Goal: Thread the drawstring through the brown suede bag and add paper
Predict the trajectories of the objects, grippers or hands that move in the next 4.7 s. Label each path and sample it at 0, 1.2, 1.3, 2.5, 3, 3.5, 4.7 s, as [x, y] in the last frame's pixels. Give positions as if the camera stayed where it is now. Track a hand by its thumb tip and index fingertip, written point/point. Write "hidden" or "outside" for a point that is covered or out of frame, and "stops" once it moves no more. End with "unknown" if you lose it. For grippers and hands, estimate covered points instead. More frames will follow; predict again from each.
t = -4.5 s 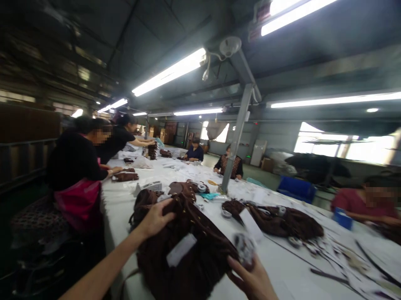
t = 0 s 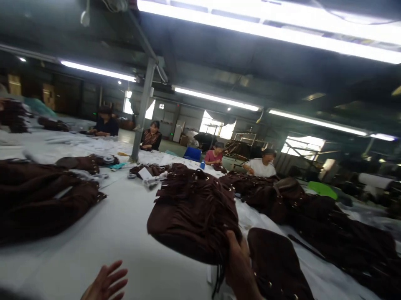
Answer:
brown suede fringed bag: [194, 215] [144, 294] [144, 293] [150, 286] [147, 289] [147, 286] [131, 264]
left hand: [99, 258]/[114, 258] outside/[99, 284] [102, 296]/[99, 283] [150, 245]/[152, 253] [142, 263]/[143, 267] [144, 259]/[143, 272] [130, 248]/[125, 242]
right hand: [224, 226]/[222, 218] [173, 292]/[184, 273] [173, 291]/[184, 273] outside/[174, 281] [179, 265]/[178, 256] [171, 242]/[167, 235] [146, 249]/[141, 243]

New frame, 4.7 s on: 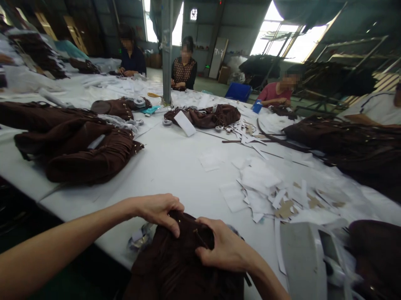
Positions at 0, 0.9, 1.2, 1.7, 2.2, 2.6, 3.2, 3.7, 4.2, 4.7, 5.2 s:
brown suede fringed bag: [182, 267] [169, 249] [177, 259] [178, 261] [182, 265] [180, 270] [172, 255] [173, 253] [175, 252] [174, 247] [177, 248]
left hand: [178, 237]/[171, 222] [155, 226]/[157, 233] [159, 239]/[160, 243] [149, 247]/[144, 245] [162, 225]/[161, 225] [182, 230]/[173, 233] [172, 214]/[163, 221] [179, 215]/[174, 219] [194, 217]/[188, 220] [190, 213]/[185, 216] [199, 215]/[194, 221]
right hand: [201, 249]/[192, 235] [192, 251]/[186, 247] [172, 234]/[166, 227] [171, 238]/[176, 240] [187, 240]/[194, 245] [197, 245]/[201, 250] [219, 229]/[217, 259] [226, 258]/[219, 259] [230, 234]/[223, 228] [236, 225]/[233, 205] [220, 215]/[209, 220]

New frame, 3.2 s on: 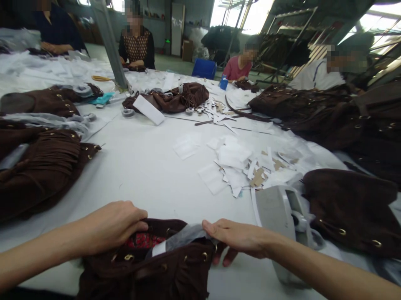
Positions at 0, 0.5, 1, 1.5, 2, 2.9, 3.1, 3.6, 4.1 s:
brown suede fringed bag: [150, 271] [152, 267] [154, 265] [154, 257] [156, 259] [172, 282] [173, 284] [171, 284] [172, 280]
left hand: [146, 221]/[138, 232] [154, 220]/[150, 226] [173, 214]/[168, 219] [168, 212]/[163, 217] [179, 211]/[174, 217] [207, 237]/[198, 233] [205, 240]/[193, 243] [185, 234]/[173, 241] [185, 247]/[169, 251]
right hand: [199, 223]/[202, 252] [210, 248]/[204, 252] [211, 225]/[204, 218] [216, 212]/[210, 191] [198, 207]/[189, 215] [213, 198]/[206, 224] [211, 201]/[205, 225] [203, 201]/[196, 224] [202, 201]/[198, 225]

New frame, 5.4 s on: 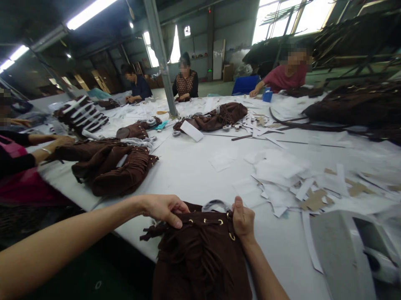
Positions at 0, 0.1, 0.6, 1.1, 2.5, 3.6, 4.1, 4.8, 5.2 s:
brown suede fringed bag: [200, 260] [201, 259] [203, 259] [221, 269] [223, 266] [224, 268] [225, 266] [218, 265] [217, 269]
left hand: [183, 230]/[192, 224] [180, 235]/[193, 224] [191, 220]/[200, 211] [218, 215]/[222, 214] [211, 206]/[213, 214] [219, 209]/[215, 219] [216, 209]/[211, 220] [215, 210]/[212, 221] [219, 215]/[210, 224]
right hand: [236, 197]/[236, 218] [237, 197]/[237, 218] [249, 199]/[239, 204] [252, 268]/[244, 267] [220, 232]/[216, 224] [236, 255]/[232, 260] [243, 234]/[237, 232] [215, 231]/[212, 239] [207, 231]/[209, 240]

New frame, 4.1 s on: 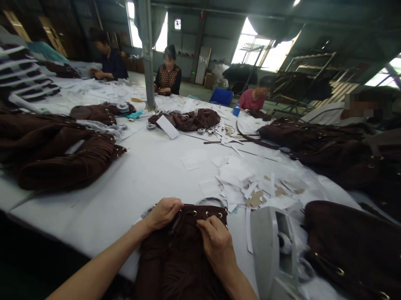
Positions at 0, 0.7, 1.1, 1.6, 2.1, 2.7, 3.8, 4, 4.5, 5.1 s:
brown suede fringed bag: [184, 254] [178, 255] [176, 258] [177, 258] [180, 260] [181, 264] [181, 267] [185, 266] [184, 267] [181, 266]
left hand: [182, 203]/[177, 213] [182, 204]/[177, 214] [184, 209]/[174, 218] [185, 210]/[176, 219] [171, 204]/[172, 206] [185, 221]/[190, 236] [184, 208]/[179, 212] [189, 213]/[183, 230] [191, 231]/[195, 240] [196, 244]/[195, 253]
right hand: [203, 225]/[198, 224] [179, 223]/[174, 231] [171, 224]/[172, 233] [175, 233]/[175, 240] [215, 234]/[211, 229] [213, 222]/[211, 228] [222, 223]/[229, 241] [224, 224]/[228, 242] [217, 230]/[216, 244] [206, 216]/[204, 224]

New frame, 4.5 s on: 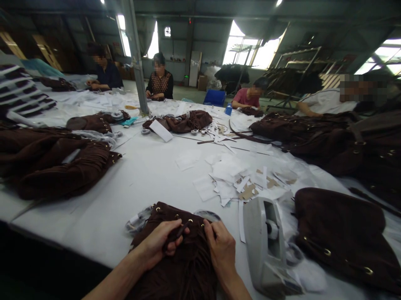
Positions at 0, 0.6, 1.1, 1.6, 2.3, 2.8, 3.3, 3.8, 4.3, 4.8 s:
brown suede fringed bag: [177, 257] [174, 256] [177, 263] [176, 260] [172, 248] [169, 258] [169, 258] [168, 259] [168, 257] [168, 261]
left hand: [182, 224]/[187, 232] [186, 234]/[188, 244] [173, 228]/[172, 231] [182, 224]/[172, 232] [161, 196]/[163, 207] [181, 249]/[180, 267] [177, 261]/[182, 266] [166, 247]/[163, 230] [158, 234]/[150, 225] [158, 234]/[151, 228]
right hand: [207, 221]/[208, 235] [197, 210]/[197, 218] [237, 226]/[226, 222] [210, 222]/[208, 235] [212, 216]/[209, 228] [210, 218]/[208, 228] [167, 235]/[166, 234] [170, 235]/[167, 233] [176, 226]/[171, 223] [164, 249]/[170, 258]

